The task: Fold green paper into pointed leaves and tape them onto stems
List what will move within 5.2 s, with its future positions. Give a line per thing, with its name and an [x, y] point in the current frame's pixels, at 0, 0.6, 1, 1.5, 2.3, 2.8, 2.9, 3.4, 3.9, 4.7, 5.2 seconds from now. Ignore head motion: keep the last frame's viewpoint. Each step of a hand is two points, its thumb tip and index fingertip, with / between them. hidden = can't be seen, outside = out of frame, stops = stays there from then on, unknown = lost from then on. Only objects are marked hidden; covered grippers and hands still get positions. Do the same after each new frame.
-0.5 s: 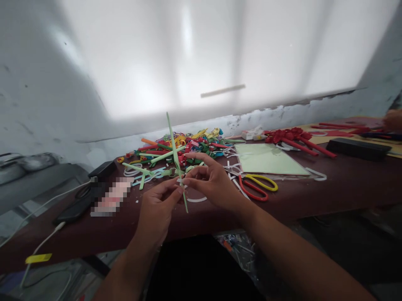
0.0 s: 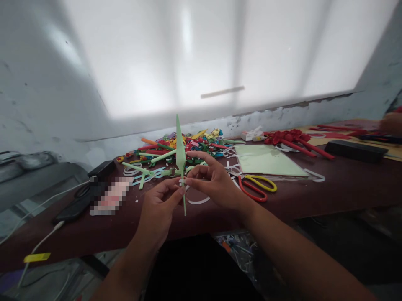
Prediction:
pointed green paper leaf with stem: [181, 159] [160, 165] [169, 162] [185, 167] [173, 163] [196, 167] [195, 166] [194, 163] [194, 158] stops
thin white tape strip: [191, 200] [190, 197] [191, 173] [195, 179] [193, 180] [193, 187] [193, 188] [198, 179] [195, 187] stops
left hand: [186, 186]/[181, 181] [183, 183]/[180, 184] [184, 179]/[184, 182] [194, 181]/[192, 184] [188, 180]/[188, 184] [194, 185]/[192, 186] [192, 185]/[191, 188] [197, 188]/[194, 186] [198, 188]/[193, 185] [196, 188]/[193, 184] [195, 190]/[192, 185]
right hand: [182, 183]/[186, 156] [183, 184]/[186, 161] [193, 176]/[196, 162] [193, 179]/[193, 176] [202, 173]/[203, 175] [199, 186]/[196, 182] [199, 186]/[198, 186] [203, 177]/[201, 174] [196, 181]/[200, 163] [194, 180]/[204, 163] [193, 182]/[202, 148]

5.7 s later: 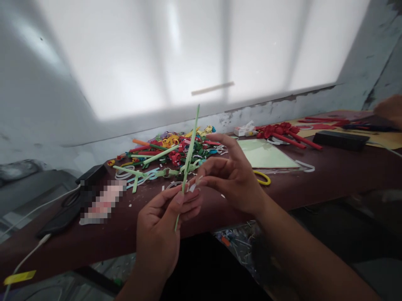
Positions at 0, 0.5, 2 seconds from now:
left hand: [188, 189]/[188, 186] [188, 192]/[186, 184] [192, 192]/[194, 191]
right hand: [194, 184]/[203, 141] [188, 188]/[199, 136] [188, 188]/[190, 187]

